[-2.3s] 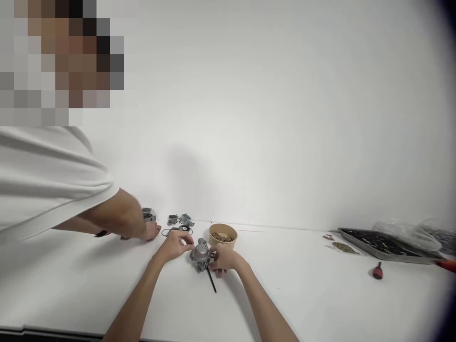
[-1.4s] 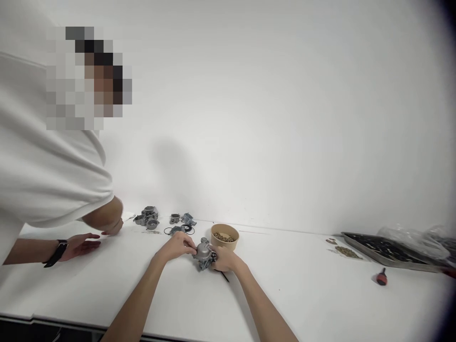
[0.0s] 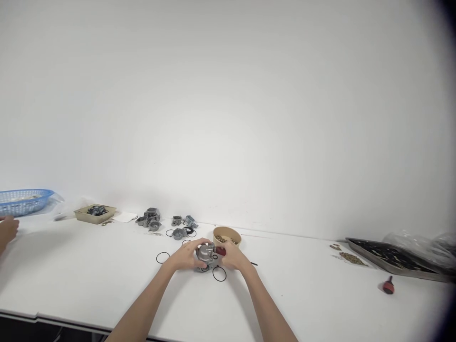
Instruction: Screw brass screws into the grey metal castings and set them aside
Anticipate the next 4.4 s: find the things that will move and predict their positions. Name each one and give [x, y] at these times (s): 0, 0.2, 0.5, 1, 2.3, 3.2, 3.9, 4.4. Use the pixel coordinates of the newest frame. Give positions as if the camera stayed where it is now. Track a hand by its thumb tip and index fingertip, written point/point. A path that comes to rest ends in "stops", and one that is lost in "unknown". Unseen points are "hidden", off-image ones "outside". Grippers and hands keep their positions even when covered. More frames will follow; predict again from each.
red-handled screwdriver: [229, 254] [231, 244] [234, 233] [231, 237] [228, 237] stops
left hand: [205, 267]/[210, 244] [206, 268]/[210, 244] [209, 271]/[213, 249] [214, 272]/[217, 252] [213, 271]/[215, 254] [210, 269]/[212, 253] [209, 275]/[211, 251] [209, 276]/[211, 251]
right hand: [222, 259]/[217, 257] [223, 241]/[222, 242] [241, 223]/[239, 222] [237, 225]/[236, 219] [233, 226]/[234, 218] stops

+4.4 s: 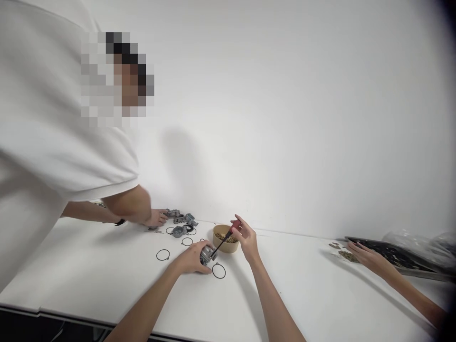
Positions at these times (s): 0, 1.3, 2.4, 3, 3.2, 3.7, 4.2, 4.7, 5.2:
right hand: [235, 226]/[236, 215] [233, 228]/[235, 215] [233, 227]/[235, 219] [237, 225]/[243, 220] [237, 225]/[242, 221] [236, 225]/[241, 222] [234, 226]/[240, 224] [236, 226]/[237, 217] [237, 226]/[236, 220]

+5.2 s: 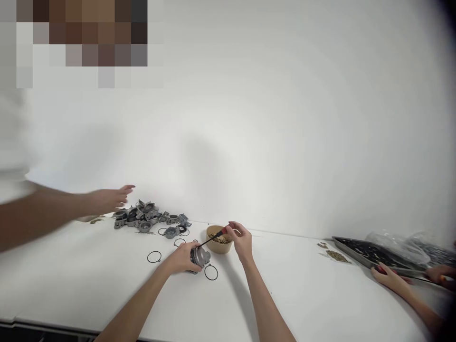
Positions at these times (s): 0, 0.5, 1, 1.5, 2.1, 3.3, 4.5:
grey metal casting: [200, 257] [199, 256] [199, 255] [190, 238] [198, 237] [265, 228] [261, 224]
red-handled screwdriver: [218, 235] [219, 234] [219, 235] [210, 240] [197, 254] stops
left hand: [200, 272]/[200, 246] [200, 270]/[201, 245] [199, 270]/[201, 242] [194, 247]/[189, 228] [192, 242]/[198, 228] [194, 264]/[203, 256] [190, 266]/[205, 257]
right hand: [229, 226]/[229, 221] [229, 228]/[228, 221] [226, 227]/[228, 225] [212, 238]/[215, 236] [199, 244]/[205, 225] [262, 228]/[268, 223] [258, 222]/[266, 219]

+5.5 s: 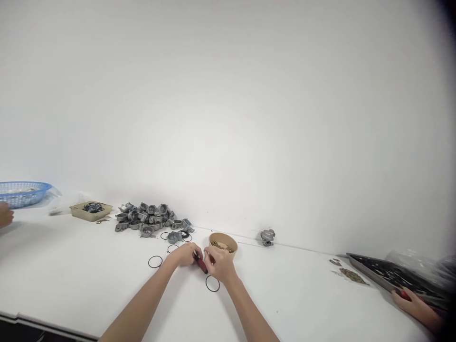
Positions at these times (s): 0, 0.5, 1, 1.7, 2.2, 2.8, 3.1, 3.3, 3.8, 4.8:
red-handled screwdriver: [199, 261] [199, 261] [205, 263] [203, 264] [204, 264] [207, 269] stops
large black gasket ring: [212, 283] [212, 283] [212, 283] [212, 283] [212, 283] [207, 262] [207, 262] [206, 264] [207, 273] [205, 288]
left hand: [193, 261]/[202, 260] [191, 264]/[200, 254] [206, 286]/[211, 266] [204, 276]/[208, 266] [205, 276]/[209, 268] [206, 254]/[205, 261] [205, 255]/[203, 259] [205, 258]/[203, 262] [206, 264]/[204, 266] [184, 247]/[183, 248]
right hand: [208, 253]/[205, 254] [210, 267]/[207, 269] [215, 267]/[213, 269] [213, 271]/[214, 272] [214, 278]/[215, 276] [212, 259]/[213, 256] [216, 259]/[212, 258] [218, 260]/[212, 258] [215, 266]/[210, 265] [225, 258]/[224, 251]

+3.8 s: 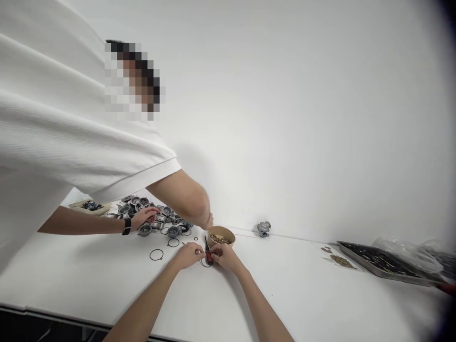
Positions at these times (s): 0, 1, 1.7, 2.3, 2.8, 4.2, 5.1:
red-handled screwdriver: [208, 253] [208, 253] [208, 253] [208, 253] [208, 253] [194, 260] [188, 260]
large black gasket ring: [207, 260] [203, 264] [203, 264] [203, 264] [203, 264] [200, 261] [194, 256]
left hand: [206, 254]/[204, 256] [184, 240]/[184, 241] [195, 235]/[199, 231] [184, 242]/[188, 242] [183, 242]/[190, 241] [204, 254]/[208, 250] [187, 252]/[199, 246]
right hand: [214, 255]/[209, 255] [223, 248]/[222, 242] [219, 251]/[218, 252] [221, 249]/[221, 249] [222, 250]/[220, 246] [214, 253]/[209, 255] [210, 259]/[207, 259]

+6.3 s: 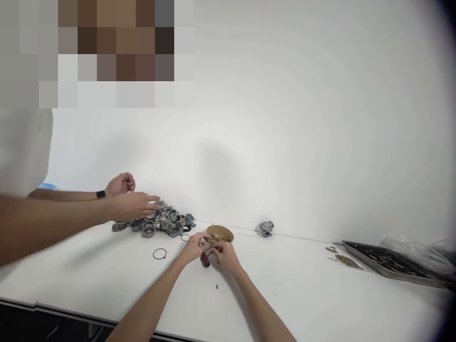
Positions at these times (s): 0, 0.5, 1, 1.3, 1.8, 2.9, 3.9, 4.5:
large black gasket ring: [207, 245] [208, 249] [210, 253] [212, 250] [214, 250] [216, 254] [212, 251] [211, 251]
left hand: [208, 246]/[212, 238] [204, 247]/[213, 242] [203, 247]/[209, 248] [204, 259]/[210, 254] [197, 250]/[204, 247] [212, 262]/[212, 253] [211, 255]/[210, 254] [211, 256]/[209, 254]

